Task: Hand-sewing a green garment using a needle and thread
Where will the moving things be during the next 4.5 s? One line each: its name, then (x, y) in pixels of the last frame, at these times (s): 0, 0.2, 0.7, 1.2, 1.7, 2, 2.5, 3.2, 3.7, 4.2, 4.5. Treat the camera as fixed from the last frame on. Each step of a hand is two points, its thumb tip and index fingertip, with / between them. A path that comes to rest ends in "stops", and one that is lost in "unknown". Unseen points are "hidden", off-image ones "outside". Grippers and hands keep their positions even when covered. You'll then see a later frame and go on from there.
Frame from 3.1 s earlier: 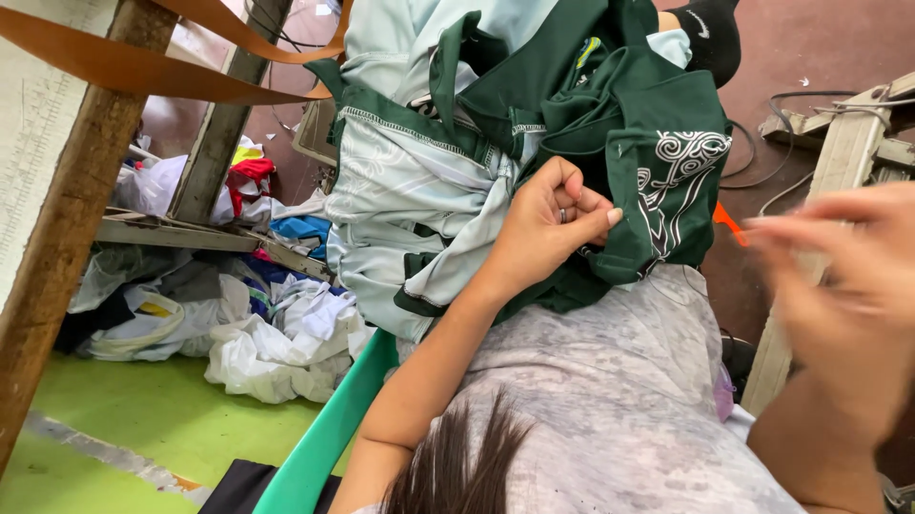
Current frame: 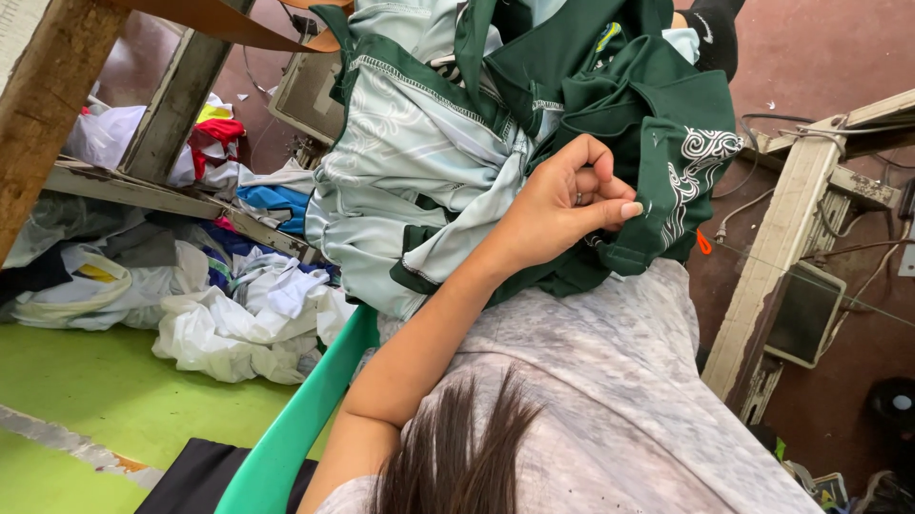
sewing needle with green thread: hidden hidden hidden (787, 227) (682, 233) (681, 233) (684, 231) (678, 232) stops
left hand: (632, 209)/(611, 181) (623, 196)/(599, 170) (629, 203)/(608, 182) (637, 212)/(610, 196) (650, 221)/(626, 204) (651, 218)/(626, 204) (651, 222)/(629, 200) stops

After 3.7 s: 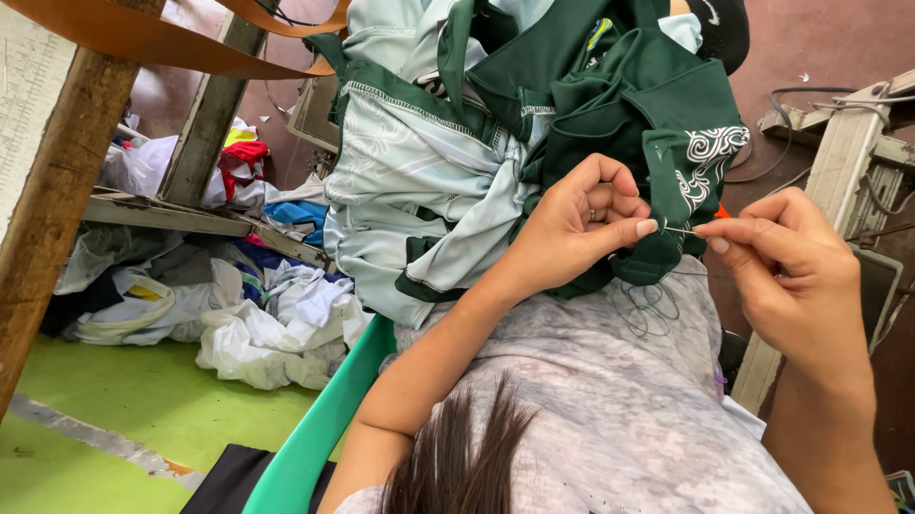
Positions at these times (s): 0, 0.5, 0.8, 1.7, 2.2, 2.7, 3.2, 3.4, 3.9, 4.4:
sewing needle with green thread: (679, 230) (678, 228) (678, 228) (676, 237) (675, 231) (640, 218) (635, 224) (623, 222) (654, 217) (689, 221)
left hand: (648, 229)/(628, 200) (648, 226)/(624, 198) (646, 226)/(624, 198) (651, 234)/(627, 204) (644, 230)/(617, 202) (627, 227)/(618, 197) (624, 229)/(619, 207) (610, 223)/(608, 203) (642, 226)/(611, 205) (641, 232)/(609, 207)
right hand: (713, 236)/(703, 224) (714, 233)/(703, 222) (710, 235)/(702, 223) (691, 237)/(685, 228) (690, 231)/(684, 230) (643, 223)/(637, 224) (636, 229)/(633, 225) (631, 228)/(628, 223) (669, 233)/(659, 210) (701, 235)/(700, 221)

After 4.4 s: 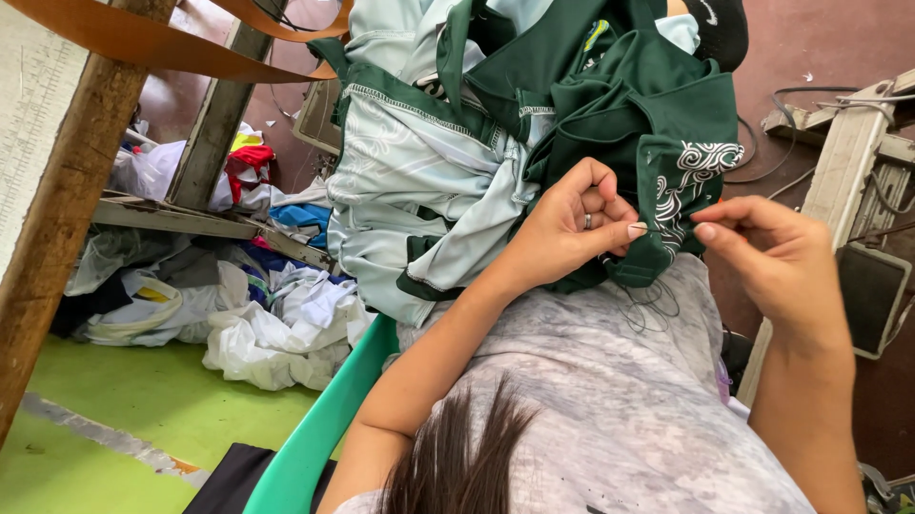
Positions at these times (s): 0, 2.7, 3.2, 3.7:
dark green and mint shirt: (576, 126) (594, 121) (641, 111) (631, 104)
left hand: (637, 229)/(606, 205) (582, 199)/(549, 182) (623, 190)/(590, 172) (619, 185)/(585, 167)

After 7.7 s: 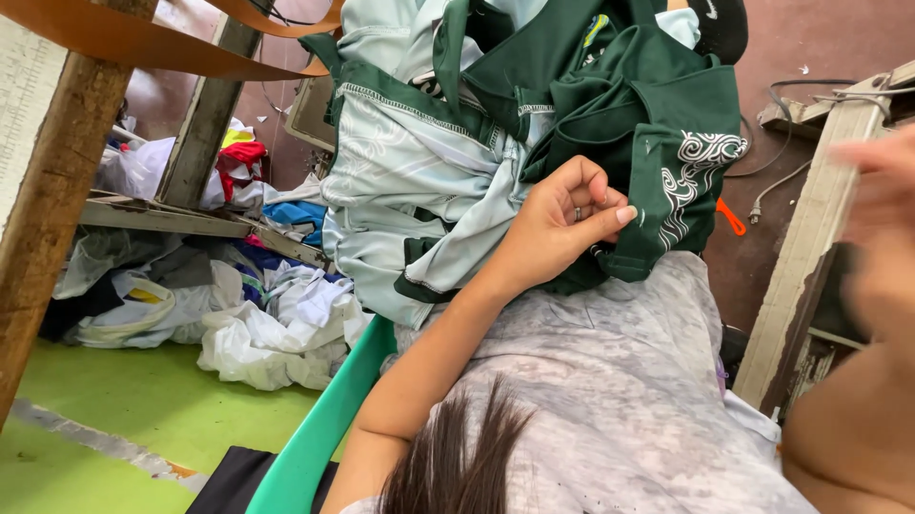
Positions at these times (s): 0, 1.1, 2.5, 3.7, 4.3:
left hand: (627, 214)/(596, 203) (631, 219)/(601, 206) (637, 226)/(610, 205) (637, 229)/(609, 208) (637, 234)/(611, 211)
right hand: (868, 206)/(834, 160) (718, 240)/(693, 225) (692, 235)/(689, 222) (702, 236)/(677, 231) (685, 238)/(672, 236)

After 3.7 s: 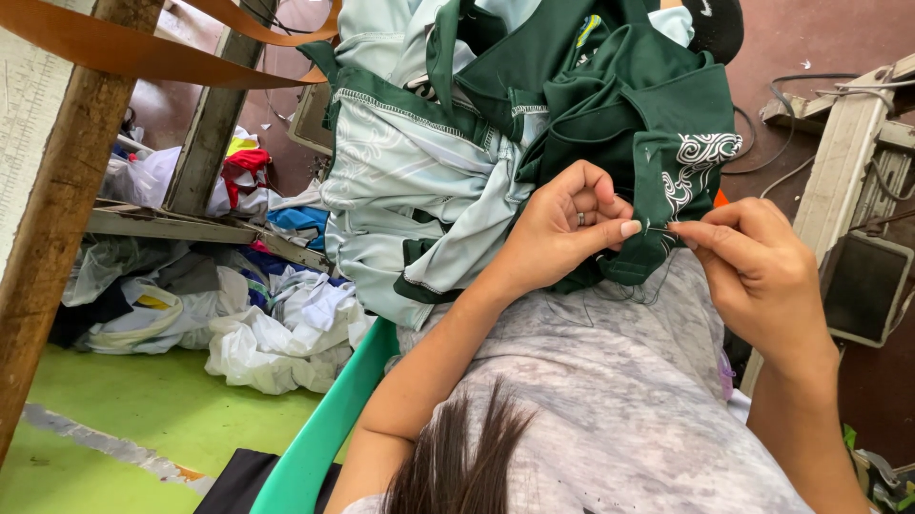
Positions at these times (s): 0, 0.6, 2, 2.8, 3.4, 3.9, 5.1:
sewing needle with green thread: (659, 228) (656, 237) (624, 227) (662, 226) (661, 226) (677, 211) hidden
left hand: (633, 227)/(605, 207) (633, 232)/(607, 210) (612, 232)/(609, 210) (638, 226)/(608, 204) (645, 230)/(611, 212) (632, 221)/(596, 206) (585, 187)/(555, 169)
right hand: (700, 233)/(674, 228) (682, 235)/(669, 234) (630, 239)/(631, 225) (677, 227)/(670, 226) (666, 223)/(666, 234) (692, 228)/(686, 201) unknown

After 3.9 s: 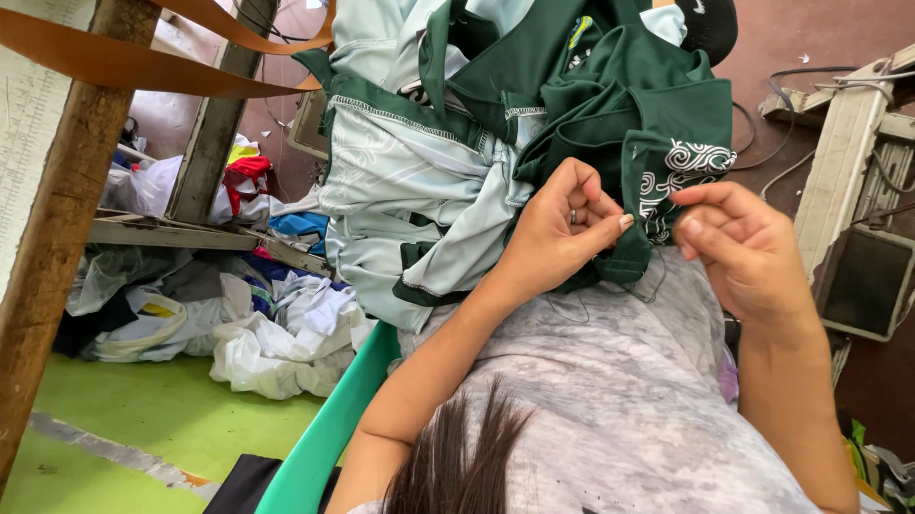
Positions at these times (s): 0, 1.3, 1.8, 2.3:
sewing needle with green thread: (672, 208) hidden hidden (731, 213)
left hand: (626, 219)/(590, 205) (579, 187)/(549, 169) (581, 187)/(550, 170) (617, 214)/(581, 197)

